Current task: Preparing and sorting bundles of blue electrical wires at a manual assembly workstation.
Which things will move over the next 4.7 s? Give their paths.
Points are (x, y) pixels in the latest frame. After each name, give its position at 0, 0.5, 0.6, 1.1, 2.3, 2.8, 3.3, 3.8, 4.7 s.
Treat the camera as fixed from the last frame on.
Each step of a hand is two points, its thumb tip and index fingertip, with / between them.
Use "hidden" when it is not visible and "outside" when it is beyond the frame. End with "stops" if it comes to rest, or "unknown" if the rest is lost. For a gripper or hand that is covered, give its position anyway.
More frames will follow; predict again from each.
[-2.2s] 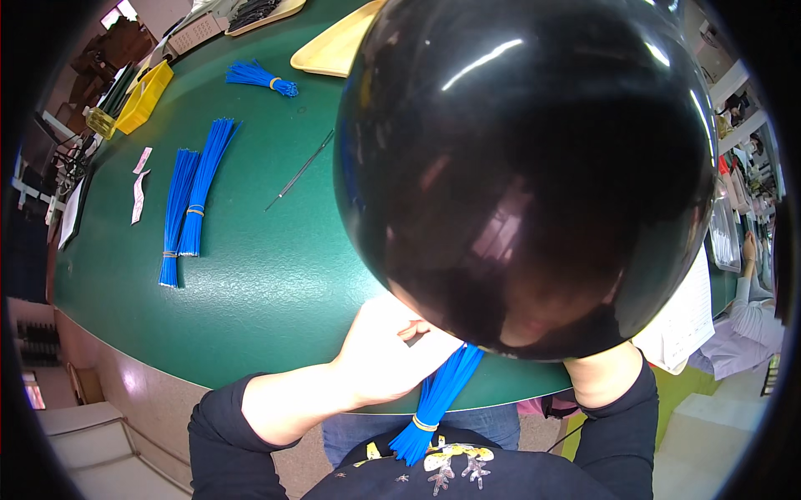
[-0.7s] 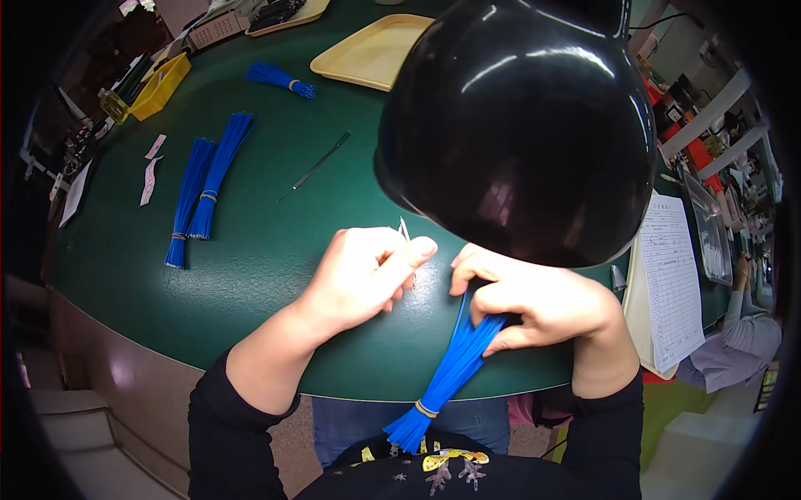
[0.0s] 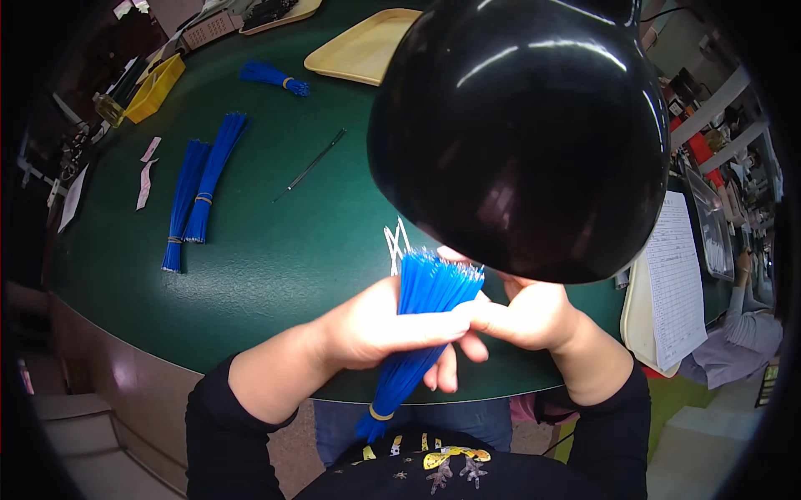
bundle of blue wires with rubber band: (416, 340) (417, 345) (418, 343) (420, 344) (429, 343) stops
left hand: (462, 314)/(478, 316) (466, 324)/(454, 330) (470, 322)/(458, 326) (465, 313)/(463, 318) (460, 309)/(462, 291) (460, 310)/(459, 304) (460, 311)/(459, 307) (461, 301)/(463, 294) (461, 308)/(464, 273)
right hand: (464, 305)/(457, 249) (476, 294)/(470, 252) (481, 282)/(481, 251) (481, 296)/(478, 257) (477, 297)/(486, 246) (473, 301)/(478, 248) (478, 292)/(492, 224) (481, 281)/(486, 232) (474, 282)/(490, 211)

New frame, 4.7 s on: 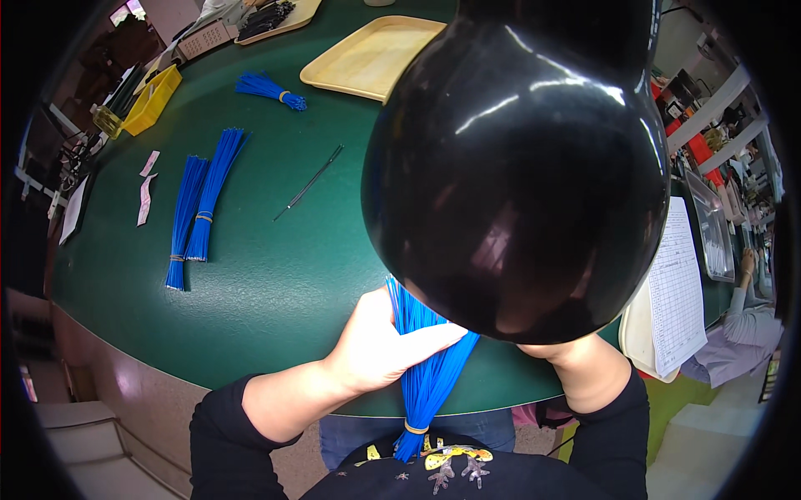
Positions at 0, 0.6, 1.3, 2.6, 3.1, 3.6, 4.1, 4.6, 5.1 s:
left hand: (458, 329)/(461, 294) (459, 328)/(462, 307) (452, 320)/(461, 299) (464, 336)/(465, 304) (461, 337)/(467, 309) (459, 327)/(462, 302) stops

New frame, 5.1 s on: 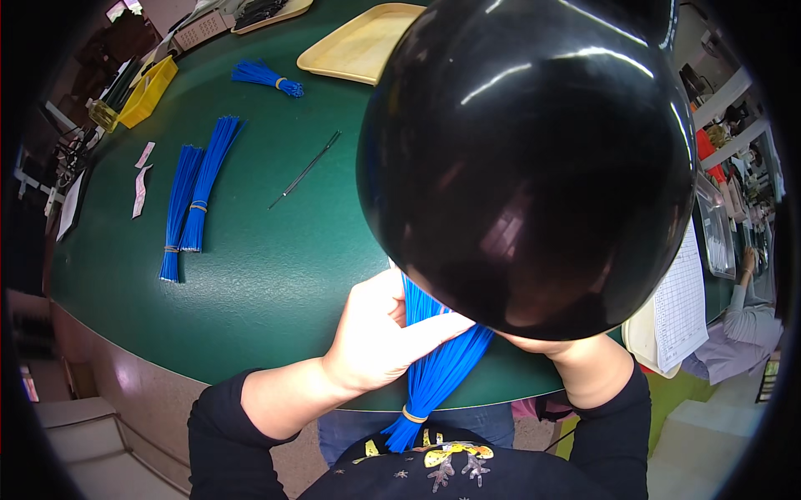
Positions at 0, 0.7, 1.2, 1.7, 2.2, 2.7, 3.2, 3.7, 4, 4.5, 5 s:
bundle of blue wires with rubber band: (439, 355) (439, 354) (438, 354) (438, 352) (447, 357) (451, 356) (451, 357) (451, 354) (456, 354) (453, 357) (442, 353)
left hand: (462, 320)/(465, 290) (456, 319)/(472, 293) (445, 311)/(463, 287) (448, 311)/(466, 281) (465, 319)/(473, 298) (464, 326)/(473, 300) (453, 318)/(463, 303) (450, 309)/(458, 307) (451, 306)/(460, 294) (474, 318)/(477, 301) (468, 314)/(469, 303)
right hand: (471, 297)/(485, 233) (476, 292)/(491, 224) (482, 283)/(499, 224) (483, 282)/(514, 210) (465, 317)/(478, 225) (481, 305)/(509, 216) (485, 290)/(501, 225) (480, 278)/(492, 219) (488, 272)/(500, 205) (465, 297)/(461, 232) (472, 289)/(478, 227)

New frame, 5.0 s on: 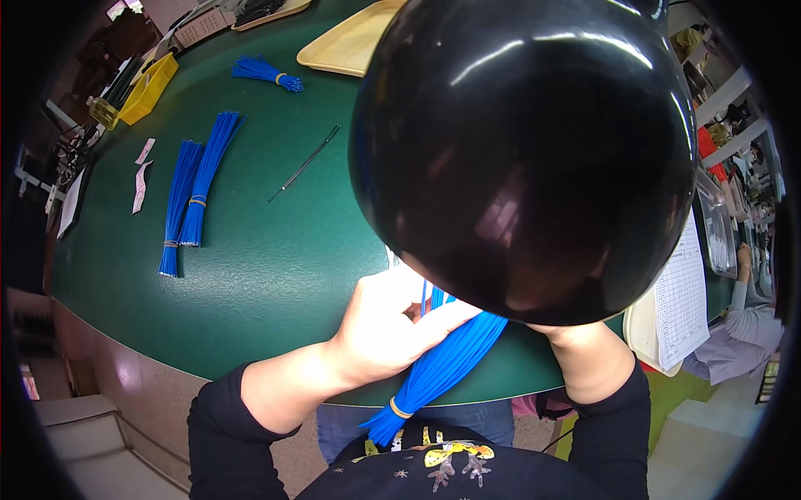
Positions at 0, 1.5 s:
bundle of blue wires with rubber band: (448, 349) (281, 403)
left hand: (477, 309)/(478, 297) (274, 419)/(292, 427)
right hand: (482, 283)/(490, 219) (502, 345)/(532, 269)

